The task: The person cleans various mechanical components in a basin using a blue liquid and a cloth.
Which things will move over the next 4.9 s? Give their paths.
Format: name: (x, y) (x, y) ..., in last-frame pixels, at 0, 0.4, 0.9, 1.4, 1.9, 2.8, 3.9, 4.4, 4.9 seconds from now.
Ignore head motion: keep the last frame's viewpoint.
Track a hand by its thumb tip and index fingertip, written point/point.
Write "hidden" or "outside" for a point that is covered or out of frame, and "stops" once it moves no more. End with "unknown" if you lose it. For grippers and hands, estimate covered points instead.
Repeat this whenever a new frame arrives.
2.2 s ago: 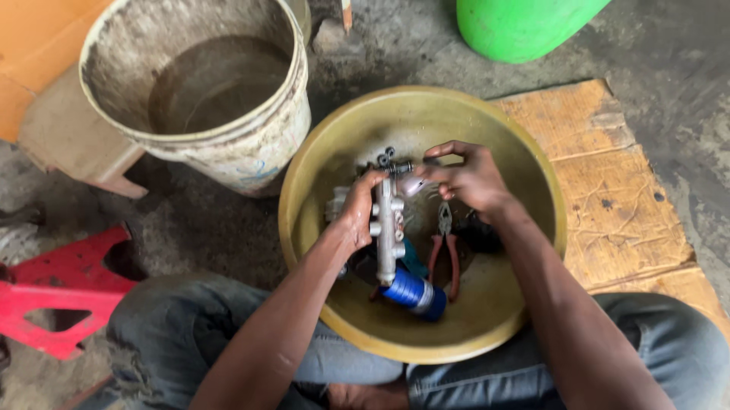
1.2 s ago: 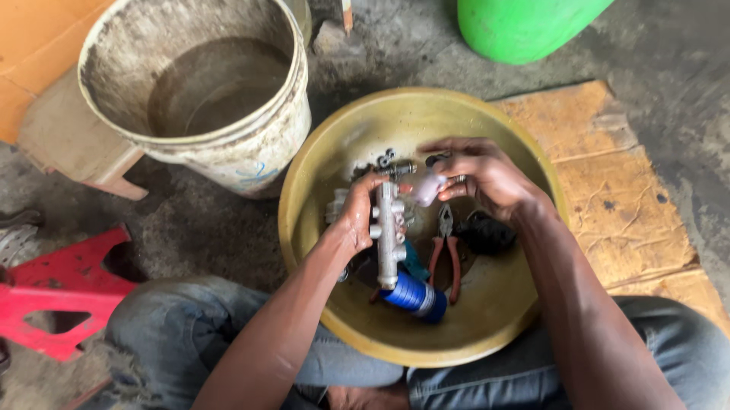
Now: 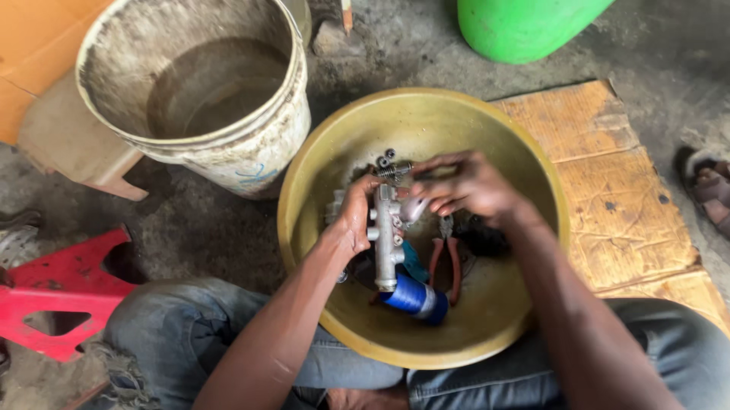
silver metal master cylinder body: (384, 236) (384, 235) (384, 230) (385, 228) (386, 226) (385, 219) (383, 234) (378, 244) (378, 244)
small translucent plastic reservoir with black cap: (415, 205) (428, 175) (435, 169) (427, 195) (422, 174) (447, 169) (412, 182) (385, 180) (394, 204)
black wet cloth: (485, 239) (485, 239) (485, 239) (485, 239) (485, 239) (485, 239) hidden (476, 229) (420, 183)
left hand: (379, 173)/(399, 191) (380, 174)/(401, 191) (380, 174)/(401, 190) (380, 172)/(400, 189) (380, 169)/(403, 184) (391, 168)/(398, 180) (416, 174)/(410, 166) (373, 154)/(390, 161) (377, 152)/(414, 181)
right hand: (423, 191)/(414, 173) (435, 157)/(426, 141) (434, 161)/(421, 147) (421, 184)/(416, 168) (432, 179)/(416, 156) (451, 147)/(430, 153) (418, 182)/(405, 196) (463, 220)/(469, 206) (416, 189)/(411, 174)

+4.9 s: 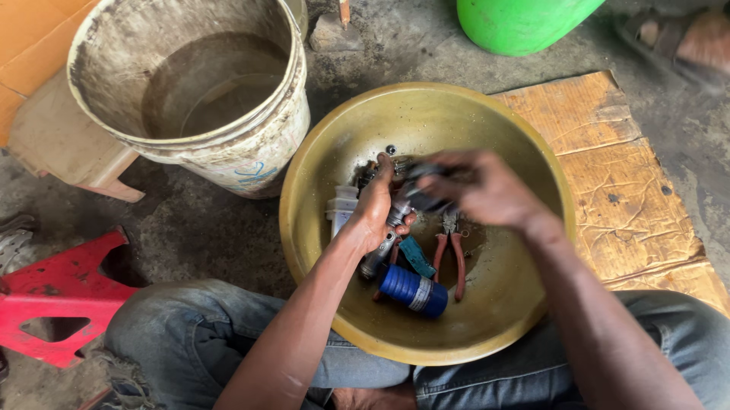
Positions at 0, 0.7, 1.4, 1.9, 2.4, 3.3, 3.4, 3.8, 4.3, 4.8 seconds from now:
small translucent plastic reservoir with black cap: (399, 207) (386, 191) (376, 184) (362, 181) (362, 187) (353, 191) (359, 195) (392, 210) (400, 213) (401, 213)
blue plastic bottle: (413, 290) (413, 290) (404, 292) (424, 221) (277, 83) (235, 27) (299, 39) (458, 195) (442, 195) (442, 192)
black wet cloth: (431, 188) (471, 197) (479, 226) stops
left hand: (380, 154)/(419, 183) (383, 153)/(408, 174) (359, 152)/(383, 161) (353, 151)/(368, 155) (359, 149)/(375, 167) (347, 159)/(370, 166) (355, 164)/(376, 171) (388, 186)/(408, 188) (394, 189)/(414, 190) (395, 187)/(416, 191)
right hand: (422, 192)/(417, 177) (443, 188)/(457, 183) (400, 317)/(396, 269) (429, 251)/(403, 195) (303, 97)/(287, 70) (253, 55)/outside (317, 68)/outside (456, 222)/(433, 160) (450, 233)/(417, 168) (451, 229)/(418, 164)

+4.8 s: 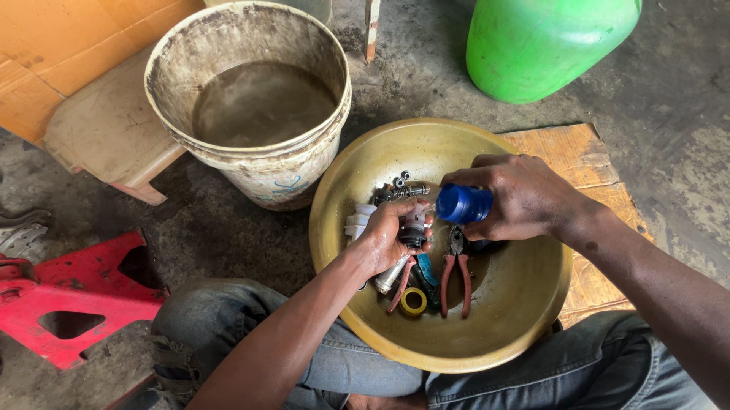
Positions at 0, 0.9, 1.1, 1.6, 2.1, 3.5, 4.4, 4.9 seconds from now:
small translucent plastic reservoir with black cap: (414, 227) (398, 213) (397, 212) (388, 212) (403, 196) (427, 202) (420, 195) (420, 216)
blue plastic bottle: (464, 205) (478, 213) (478, 213) (479, 207) (482, 204) (482, 202) (480, 202) (486, 187)
left hand: (411, 204)/(429, 208) (397, 203)/(406, 192) (394, 197)/(406, 193) (390, 205)/(396, 185) (405, 205)/(411, 174) (414, 210)/(436, 200) (427, 210)/(431, 177) (417, 207)/(425, 203)
right hand: (468, 237)/(442, 182) (473, 225)/(478, 181) (471, 228)/(476, 182) (471, 224)/(475, 181) (474, 219)/(475, 180) (474, 217)/(476, 179) (473, 219)/(473, 181) (478, 213)/(473, 169)

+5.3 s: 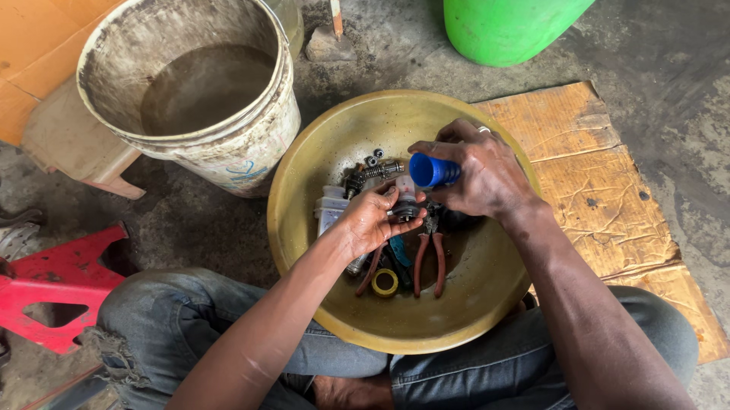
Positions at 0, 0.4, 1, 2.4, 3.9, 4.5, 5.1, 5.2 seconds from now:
small translucent plastic reservoir with black cap: (405, 199) (405, 201) (405, 201) (401, 205) (386, 209) (356, 181) (369, 179) (370, 185)
blue plastic bottle: (435, 171) (431, 171) (431, 171) (457, 155) stops
left hand: (396, 192)/(411, 183) (395, 193)/(411, 188) (396, 191)/(408, 191) (390, 186)/(405, 185) (390, 184)/(391, 187) (374, 166)/(379, 158) (377, 162)/(385, 151) (374, 156)/(382, 150)
right hand: (422, 203)/(412, 150) (423, 201)/(408, 153) (422, 199)/(409, 152) (449, 176)/(446, 132) (448, 178)/(445, 132) (448, 178)/(446, 136) (454, 181)/(452, 138) (452, 178)/(454, 134)

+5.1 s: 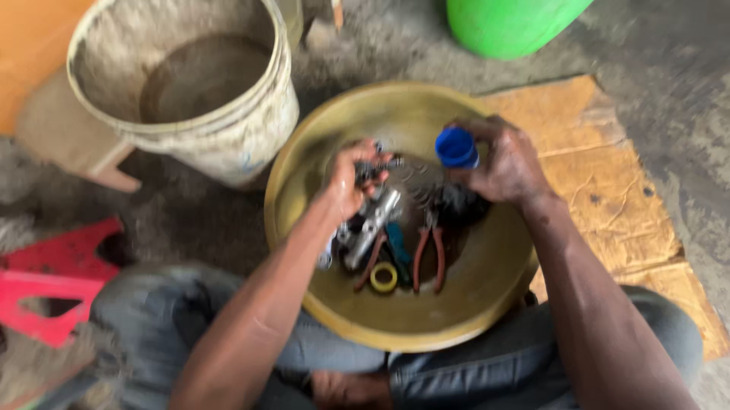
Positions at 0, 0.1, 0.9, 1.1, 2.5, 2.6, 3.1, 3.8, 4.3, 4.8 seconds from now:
small translucent plastic reservoir with black cap: (365, 172) (366, 179) (406, 142) (404, 136) (374, 165) (374, 171) (370, 173) (362, 161) (391, 180) (409, 191)
blue plastic bottle: (459, 149) (457, 153) (465, 146) (464, 145) (456, 153) (448, 150) (431, 162) stops
left hand: (374, 155)/(382, 143) (370, 149)/(378, 142) (405, 160)/(420, 123) (404, 157)/(415, 118) (372, 175)/(375, 156) (374, 182)/(373, 163) (370, 184)/(371, 168) (356, 177)/(360, 163) (369, 179)/(366, 159) (351, 170)/(349, 167)
right hand: (452, 174)/(451, 131) (450, 171)/(452, 126) (450, 167)/(453, 122) (449, 170)/(452, 123) (446, 172)/(453, 126) (440, 172)/(453, 125) (430, 183)/(444, 128) (423, 193)/(427, 165) (407, 183)/(399, 169) (425, 197)/(419, 182)

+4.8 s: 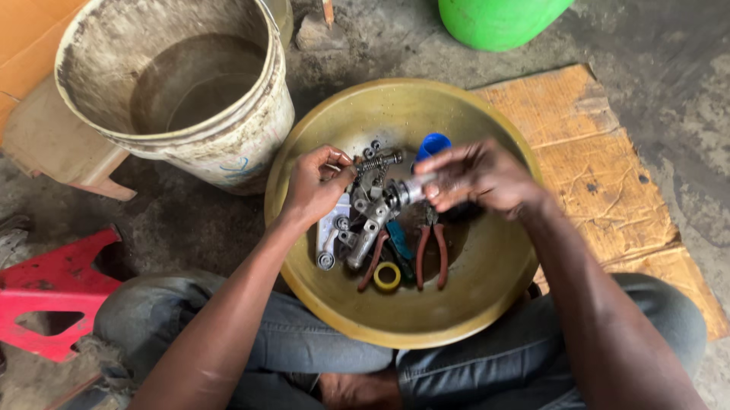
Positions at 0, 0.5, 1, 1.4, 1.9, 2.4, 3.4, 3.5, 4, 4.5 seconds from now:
silver metal master cylinder body: (370, 231) (370, 231) (370, 231) (370, 231) (370, 231) (370, 231) (371, 226) (371, 225) (360, 194) (394, 155)
small translucent plastic reservoir with black cap: (411, 190) (442, 207) (432, 174) (423, 219) (475, 187) (500, 180) (545, 170) stops
black wet cloth: (461, 212) (461, 212) (461, 212) (461, 212) (461, 212) (461, 212) (440, 202) (437, 206) (443, 209) (442, 192)
left hand: (351, 170)/(349, 168) (355, 172)/(351, 169) (356, 176)/(352, 173) (360, 179)/(355, 175) (364, 184)/(360, 181) (363, 184)/(358, 181) (391, 223)/(379, 185) (378, 229)/(375, 184) (360, 182)/(345, 155) (401, 144)/(374, 121)
right hand: (428, 195)/(421, 180) (450, 203)/(448, 196) (455, 177)/(447, 174) (445, 208)/(438, 199) (487, 186)/(480, 172) (540, 169)/(549, 159) (440, 216)/(452, 201) (447, 222)/(454, 210) (451, 218)/(446, 195) (445, 215)/(447, 193)

